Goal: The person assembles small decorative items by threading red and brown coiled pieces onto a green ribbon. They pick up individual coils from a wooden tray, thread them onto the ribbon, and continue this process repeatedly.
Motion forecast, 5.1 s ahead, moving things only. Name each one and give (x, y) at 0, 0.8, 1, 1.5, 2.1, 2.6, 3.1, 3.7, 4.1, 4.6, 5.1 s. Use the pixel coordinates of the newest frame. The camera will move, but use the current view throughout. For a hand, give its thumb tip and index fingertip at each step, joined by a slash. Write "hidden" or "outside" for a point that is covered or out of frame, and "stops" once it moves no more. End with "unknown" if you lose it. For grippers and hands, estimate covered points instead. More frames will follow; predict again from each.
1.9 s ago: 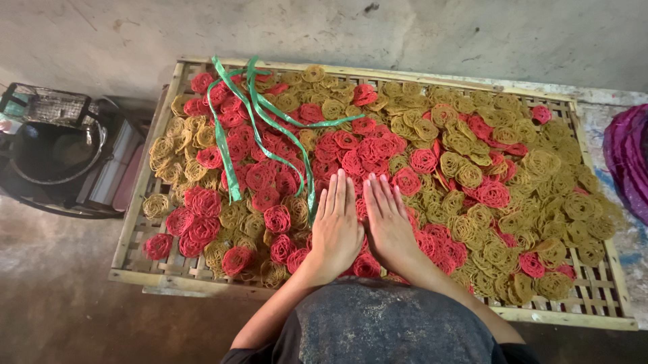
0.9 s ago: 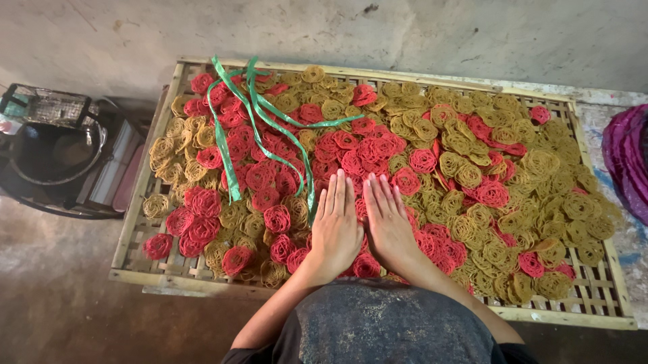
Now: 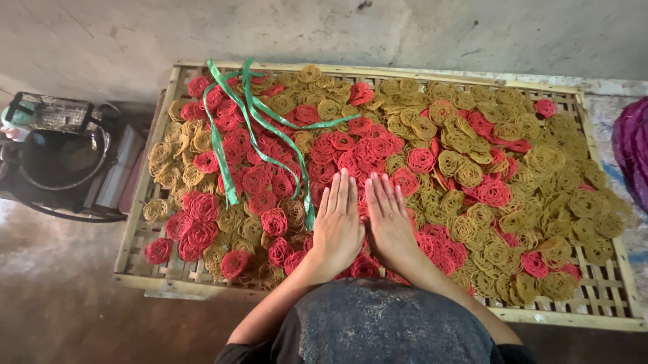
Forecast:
green plastic ribbon: (276, 116) (276, 116) (261, 117) (378, 219) (495, 280) (610, 254) outside (565, 229) (541, 268) (571, 220) (618, 315)
thin green ribbon strip: hidden hidden hidden hidden hidden (451, 215) (263, 160) (345, 193) stops
left hand: (360, 222)/(349, 177) (306, 129)/(308, 114) (296, 131)/(293, 125) (364, 191)/(363, 182) (418, 241)/(417, 237) (395, 196)/(394, 193) (191, 125)/(178, 121) (477, 190)/(493, 200) (482, 253)/(481, 254) (529, 248)/(544, 233) (485, 244)/(479, 217)
right hand: (372, 218)/(371, 180) (367, 217)/(381, 183) (375, 213)/(392, 178) (381, 206)/(378, 192) (422, 242)/(425, 241) (556, 200)/(559, 198) outside (473, 258)/(473, 257) (483, 259)/(486, 247) (524, 261)/(537, 241) outside

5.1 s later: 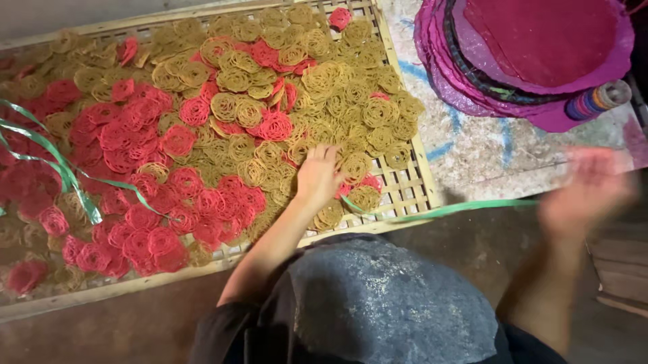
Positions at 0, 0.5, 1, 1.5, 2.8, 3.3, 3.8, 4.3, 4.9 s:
green plastic ribbon: (446, 210) (390, 176) (370, 170) (370, 172) (372, 170) (355, 171) (380, 173) (384, 176) (406, 168)
brown coil: (329, 154) (365, 160) (365, 164) (367, 169) hidden hidden hidden hidden hidden
brown coil: hidden hidden hidden hidden (316, 161) (349, 171) (376, 181) (380, 183) (395, 179)
left hand: (348, 172)/(340, 146) (356, 162)/(357, 148) (358, 169)/(358, 156) (357, 171)/(362, 160) (310, 163)/(312, 153) (349, 167)/(351, 156) (369, 174)/(374, 169) (378, 174)/(380, 170) (387, 129)/(385, 99)
right hand: (568, 164)/(579, 151) (388, 176)/(390, 168) (377, 176)/(379, 167) (373, 179)/(374, 171) (382, 173)/(379, 169) (361, 176)/(363, 172) (386, 180)/(385, 168) (397, 188)/(392, 177) (408, 166)/(404, 161)

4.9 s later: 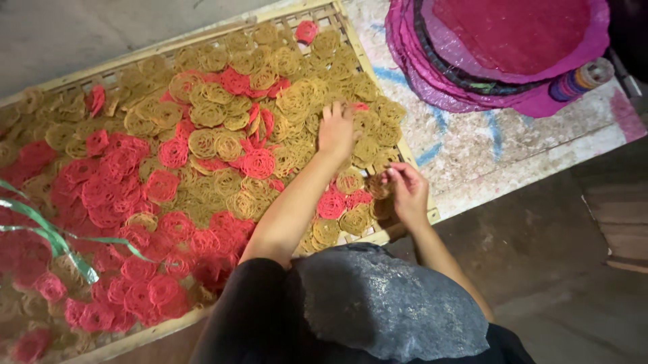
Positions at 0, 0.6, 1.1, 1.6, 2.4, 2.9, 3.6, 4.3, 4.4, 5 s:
green plastic ribbon: (389, 173) (353, 170) (366, 172) (386, 167) (359, 171) (363, 174) (379, 182) (362, 171) (361, 173) (358, 175)
brown coil: (349, 119) (345, 164) (370, 188) (376, 192) (370, 194) hidden hidden hidden hidden hidden
brown coil: hidden hidden hidden hidden (350, 157) (358, 169) (375, 193) (371, 194) (369, 196) hidden
brown coil: hidden hidden hidden hidden hidden hidden hidden (347, 158) (347, 161) (350, 170)
left hand: (363, 135)/(356, 106) (338, 159)/(346, 149) (358, 175)/(364, 167) (381, 155)/(384, 145) (336, 153)/(345, 145) (352, 167)/(363, 153) (381, 174)/(384, 163) (339, 156)/(343, 144) (338, 161)/(344, 148) (345, 171)/(351, 154)
right hand: (390, 170)/(386, 166) (359, 174)/(361, 171) (372, 178)/(374, 166) (390, 171)/(384, 171) (369, 176)/(370, 174) (369, 174)/(372, 171) (392, 186)/(392, 174) (372, 182)/(372, 176) (369, 182)/(370, 178) (365, 182)/(365, 179)

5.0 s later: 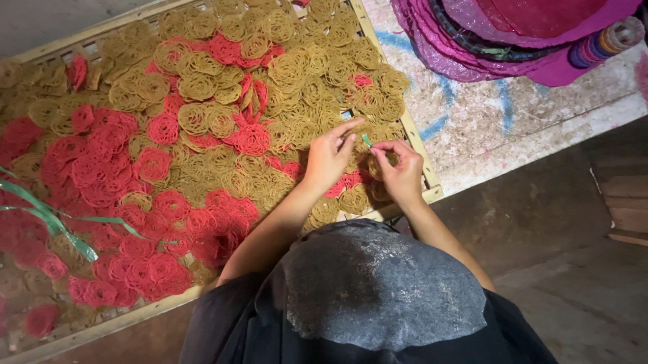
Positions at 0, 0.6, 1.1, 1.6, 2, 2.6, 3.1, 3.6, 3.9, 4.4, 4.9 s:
green plastic ribbon: (368, 143) (370, 145) (378, 147) (392, 143) (394, 138) (373, 146) (370, 148) (370, 148) (368, 149) (366, 151) (386, 160)
brown coil: (359, 138) (365, 140) (380, 163) (383, 164) (384, 162) (378, 169) (376, 168) hidden hidden hidden hidden
brown coil: hidden hidden hidden hidden (307, 58) (319, 124) (317, 106) (358, 132) (360, 142) (361, 148) (367, 154)
left hand: (354, 138)/(361, 120) (359, 144)/(368, 130) (376, 146)/(379, 142) (381, 129)/(386, 119) (297, 68)/(297, 44) (297, 112)/(297, 88) (304, 112)/(310, 101) (345, 132)/(349, 125) (352, 140)/(355, 131) (350, 143)/(358, 135) (358, 152)/(361, 144)
right hand: (375, 150)/(376, 147) (374, 149)/(378, 144) (383, 158)/(387, 144) (397, 149)/(394, 146) (396, 145)/(394, 143) (377, 154)/(375, 151) (374, 154)/(373, 152) (372, 149)/(373, 149) (368, 149)/(370, 146) (367, 153)/(369, 149) (373, 153)/(373, 148)

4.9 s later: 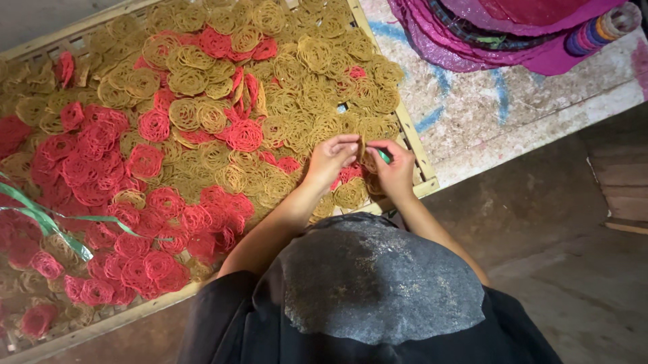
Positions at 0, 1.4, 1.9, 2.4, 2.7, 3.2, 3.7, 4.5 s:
green plastic ribbon: (383, 156) (405, 132) (393, 127) (393, 134) (373, 136) (361, 139) (355, 148) (357, 147)
brown coil: (363, 150) (384, 156) (383, 157) (383, 158) (377, 163) hidden hidden hidden
brown coil: hidden hidden hidden (382, 95) (361, 86) (327, 132) (340, 129) (353, 139)
left hand: (355, 149)/(358, 139) (376, 112)/(384, 99) (364, 108)/(375, 88) (361, 108)/(369, 91) (338, 108)/(347, 98) (317, 131)/(313, 121) (330, 126)/(338, 112) (347, 141)/(353, 118)
right hand: (370, 149)/(370, 144) (399, 141)/(391, 144) (392, 138)/(388, 133) (392, 142)/(387, 137) (377, 145)/(371, 144) (366, 147)/(364, 148) (362, 152)/(361, 146) (362, 150)/(366, 149)

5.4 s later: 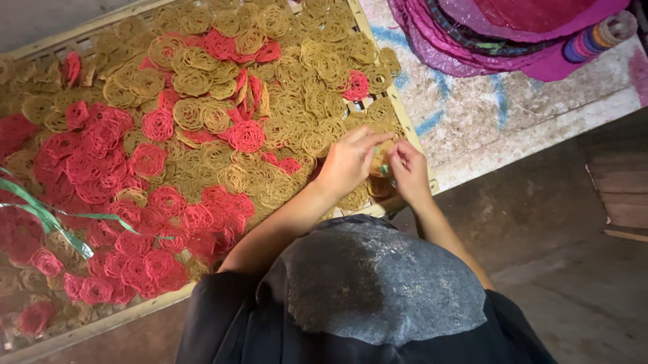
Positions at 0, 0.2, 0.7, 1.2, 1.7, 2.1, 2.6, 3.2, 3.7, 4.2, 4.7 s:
green plastic ribbon: (385, 168) (387, 163) (383, 158) (383, 156) (389, 143) (379, 136) (366, 140) (367, 147) (386, 183) (378, 148) (359, 148)
red coil: hidden hidden hidden hidden (243, 89) (238, 79) (323, 109) (367, 140) (374, 160) (374, 162) hidden
red coil: (247, 135) (247, 135) (247, 135) (247, 135) (247, 135) (247, 135) (247, 135) (247, 135) (247, 135) (253, 134) (347, 140)
left hand: (373, 148)/(390, 134) (374, 141)/(388, 131) (376, 154)/(379, 146) (378, 153)/(377, 143) (345, 124)/(345, 113) (256, 93)/(251, 76) (305, 112)/(305, 108) (357, 144)/(359, 137) (373, 148)/(377, 140) (255, 140)/(256, 114) (336, 135)/(352, 120)
right hand: (391, 153)/(389, 160) (396, 156)/(396, 164) (393, 156)/(396, 162) (393, 156)/(396, 158) (391, 149)/(385, 151) (384, 143)/(380, 144) (373, 147)/(373, 144) (368, 145)/(373, 145) (393, 150)/(391, 137) (379, 152)/(379, 146) (366, 153)/(369, 152)

